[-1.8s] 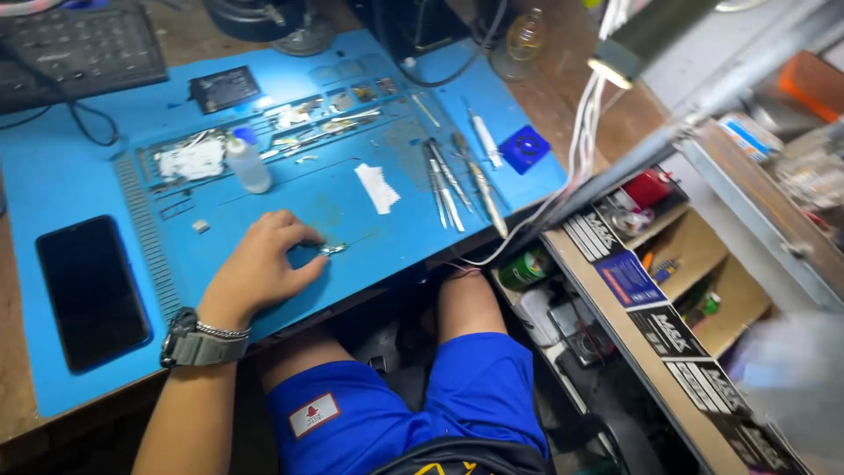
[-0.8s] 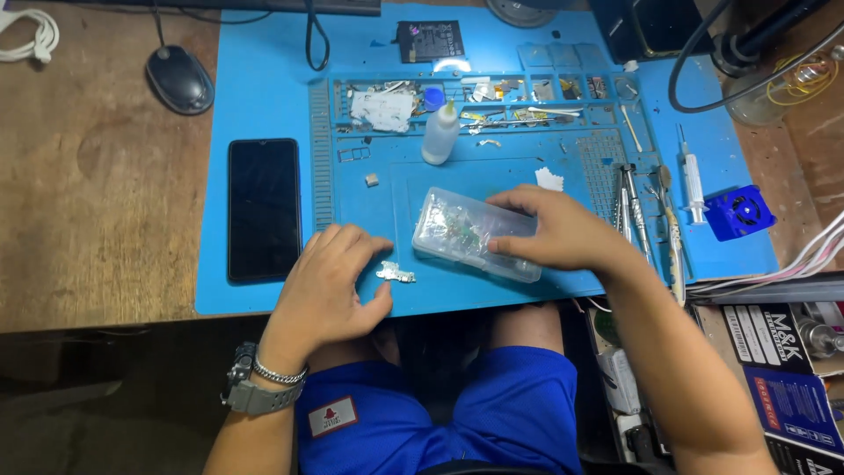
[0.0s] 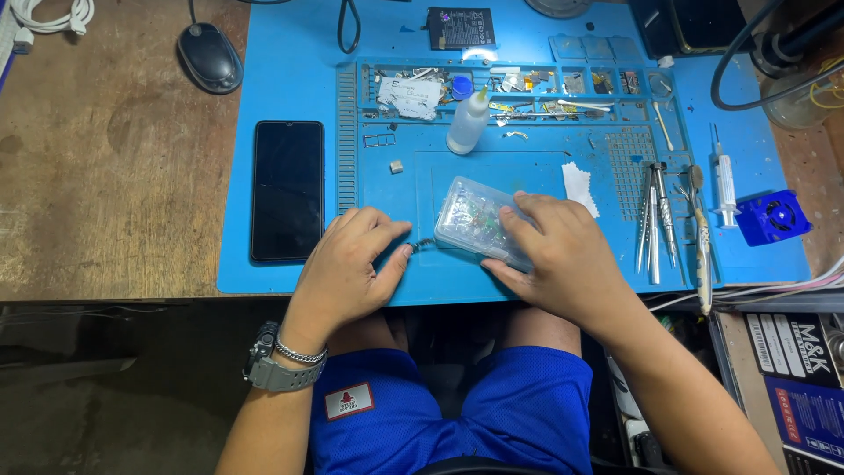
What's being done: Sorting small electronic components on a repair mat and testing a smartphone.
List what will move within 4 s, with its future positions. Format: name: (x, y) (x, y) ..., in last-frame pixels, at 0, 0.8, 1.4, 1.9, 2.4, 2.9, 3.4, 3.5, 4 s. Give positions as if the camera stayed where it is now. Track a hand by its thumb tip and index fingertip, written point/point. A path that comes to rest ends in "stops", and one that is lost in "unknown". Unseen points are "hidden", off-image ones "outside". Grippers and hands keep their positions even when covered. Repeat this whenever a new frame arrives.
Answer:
clear plastic hinged parts box: (488, 224) (491, 232) (496, 231) (532, 240) (552, 230) (640, 244) stops
small phone circuit board: (421, 244) (412, 240) (414, 245) (405, 244) (396, 251) (518, 298) (614, 273) (614, 263) (618, 259)
small clear bag of silver parts: hidden hidden hidden hidden hidden (573, 247) (586, 260) (582, 259) (573, 261)
left hand: (408, 248)/(412, 232) (413, 254)/(411, 233) (420, 259)/(430, 229) (414, 255)/(410, 223) (404, 261)/(397, 236) (517, 312)/(541, 291) (556, 262)/(581, 245) (551, 261)/(579, 243) (547, 261)/(565, 251)
right hand: (492, 261)/(503, 215) (488, 264)/(496, 213) (493, 264)/(501, 216) (573, 204)/(545, 196) (615, 217)/(649, 184) (573, 305)/(584, 285) (631, 282)/(628, 274) (632, 274)/(630, 266) (638, 267)/(637, 261)

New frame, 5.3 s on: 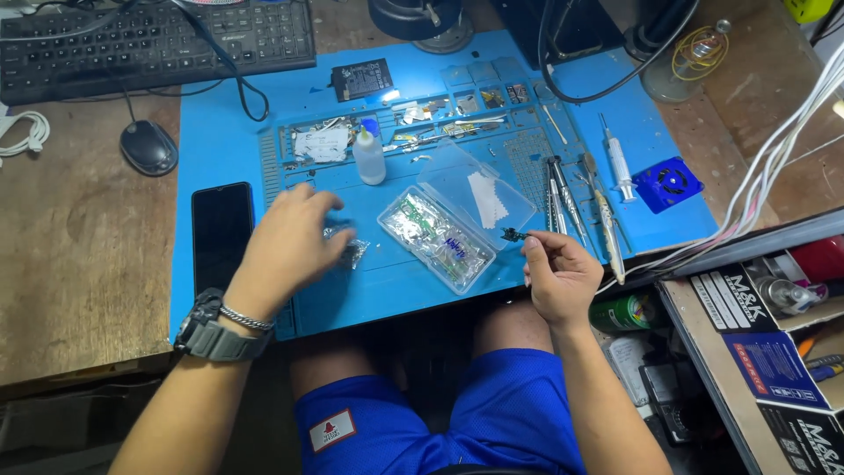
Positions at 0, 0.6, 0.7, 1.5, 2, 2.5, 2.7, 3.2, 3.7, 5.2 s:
small phone circuit board: (513, 235) (515, 236) (514, 236) (516, 234) (513, 236) (517, 234) (515, 235) (515, 235) (499, 244) hidden
parts bag with blue writing: (451, 248) (451, 248) (451, 248) (451, 248) (451, 248) (454, 247) (453, 244) (334, 233) (310, 233) (325, 235)
small clear bag of silver parts: (347, 248) (330, 266) stops
small clear bag of green boards: (417, 218) (412, 219) (363, 208) hidden hidden hidden hidden hidden hidden hidden
small clear bag of green and silver parts: hidden hidden (419, 221) (421, 220) (343, 245) (328, 252) stops
left hand: (350, 233)/(347, 213) (397, 214)/(395, 216) (366, 208)/(371, 201) (413, 232)/(412, 213) (329, 248)/(333, 235) (448, 263)/(432, 219) (444, 254)/(439, 214) (325, 238)/(327, 213) (403, 260)/(407, 236) (303, 244)/(289, 219)
right hand: (531, 238)/(531, 233) (533, 238)/(532, 234) (532, 239)/(533, 234) (535, 239)/(535, 234) (532, 239)/(533, 234) (534, 239)/(535, 233) (534, 239)/(534, 233) (531, 238)/(533, 233) (515, 241)/(514, 237) (520, 257)/(511, 245)

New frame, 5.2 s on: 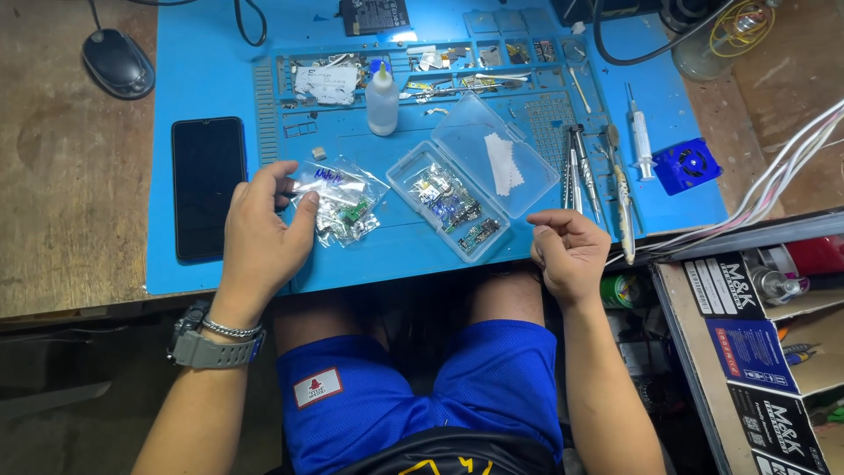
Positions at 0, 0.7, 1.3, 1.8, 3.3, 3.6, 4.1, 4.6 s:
parts bag with blue writing: (335, 189) (337, 182) (336, 163) (447, 231) (465, 224) (471, 217) (468, 228) (460, 218)
left hand: (310, 196)/(295, 167) (326, 197)/(316, 148) (321, 181)/(319, 179) (420, 243)/(437, 225) (336, 178)/(354, 175) (453, 192)/(461, 181) (458, 239)/(471, 225) (446, 257)/(449, 245)
right hand: (538, 230)/(531, 218) (537, 228)/(530, 215) (534, 222)/(526, 210) (464, 217)/(453, 204) (469, 213)/(472, 194) (487, 186)/(488, 167) (480, 210)/(498, 165) (473, 224)/(467, 209)

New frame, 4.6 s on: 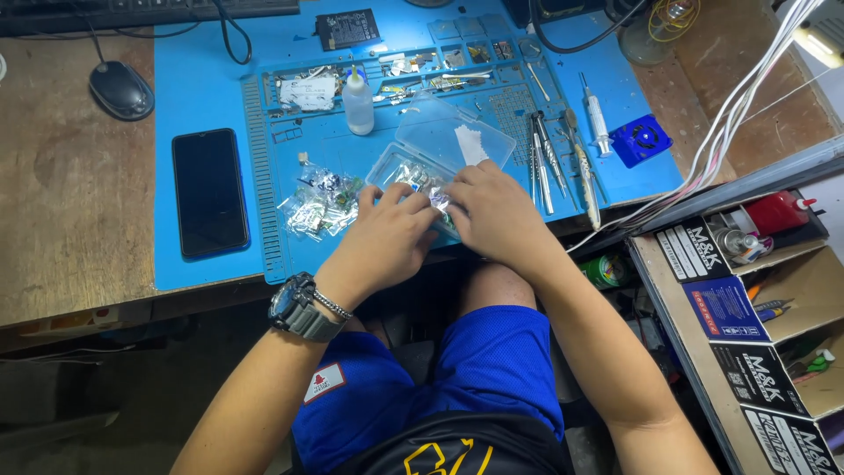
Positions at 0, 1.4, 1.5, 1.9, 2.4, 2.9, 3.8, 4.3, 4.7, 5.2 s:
small clear bag of green boards: hidden hidden hidden (322, 177) (322, 177) (322, 177) (328, 193) (325, 200) (332, 199) (367, 178)
small clear bag of green and silver parts: (328, 195) (347, 195) (348, 195) (353, 173) (427, 179) (422, 183) (411, 174) stops
left hand: (428, 237)/(430, 227) (332, 214)/(336, 201) (327, 208)/(333, 199) (338, 174)/(347, 166) (417, 196)/(424, 183) (392, 192)/(402, 189) (303, 212)/(309, 190) (299, 227)/(296, 198) (309, 232)/(320, 221) (371, 211)/(370, 197)
right hand: (449, 206)/(444, 194) (439, 218)/(435, 203) (441, 217)/(436, 200) (451, 193)/(444, 172) (464, 198)/(457, 189) (426, 211)/(427, 191) (429, 217)/(424, 198) (432, 216)/(428, 193) (436, 214)/(433, 192) (451, 214)/(449, 162)

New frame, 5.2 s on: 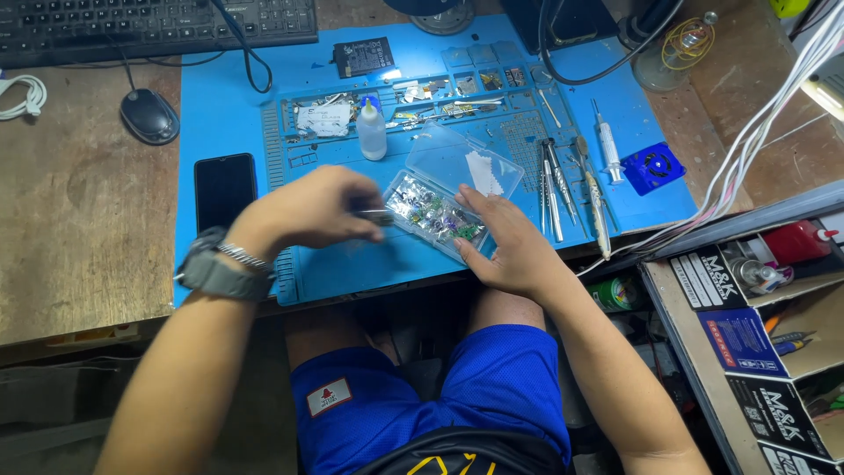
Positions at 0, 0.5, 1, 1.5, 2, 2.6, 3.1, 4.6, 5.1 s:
small clear bag of silver parts: (340, 227) (340, 227) (340, 227) (350, 227) (388, 214) (413, 202) stops
small clear bag of green boards: (374, 211) (452, 211) (447, 219) (427, 209) (427, 209) hidden hidden hidden hidden
left hand: (379, 237)/(379, 223) (440, 217)/(452, 198) (432, 214)/(434, 209) (342, 242)/(339, 208) (372, 211)/(384, 195) (407, 200)/(408, 186) (377, 206)/(384, 211) (456, 267)/(465, 219) (455, 269)/(460, 224)
right hand: (458, 240)/(457, 190) (470, 235)/(462, 199) (453, 239)/(451, 236) (449, 237)/(443, 225) (449, 237)/(443, 224) (434, 232)/(420, 217) (414, 259)/(411, 218) (450, 274)/(449, 234) (510, 191)/(535, 146)

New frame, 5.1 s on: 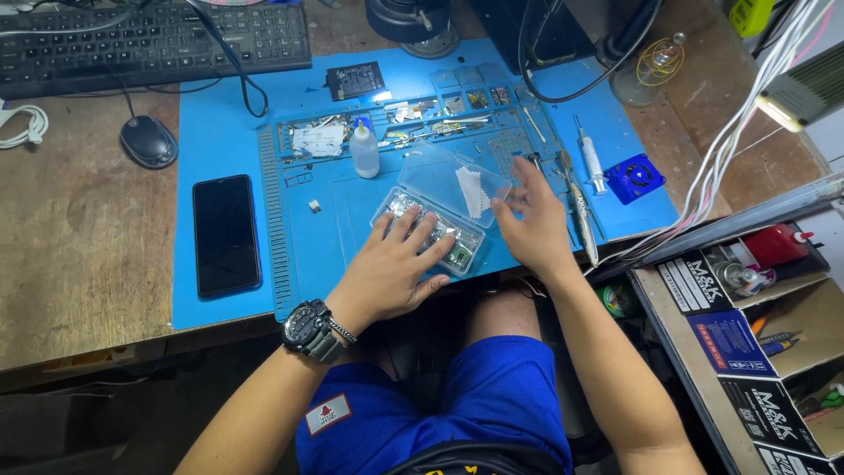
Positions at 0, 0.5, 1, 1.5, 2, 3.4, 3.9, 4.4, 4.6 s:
clear plastic hinged parts box: (431, 226) (420, 224) (419, 230) (422, 231) (415, 230) (412, 235) (454, 241) outside outside
left hand: (449, 280)/(452, 236) (451, 282)/(451, 235) (429, 283)/(429, 255) (392, 260)/(394, 236) (392, 262)/(395, 241) (319, 219)/(318, 196) (380, 231)/(387, 225) (600, 311)/(599, 305) (796, 411)/(810, 393)
right hand: (499, 204)/(521, 161) (444, 254)/(440, 219) (448, 268)/(443, 221) (447, 272)/(435, 234) (412, 260)/(437, 238) (450, 257)/(443, 203) (484, 269)/(503, 213) outside outside

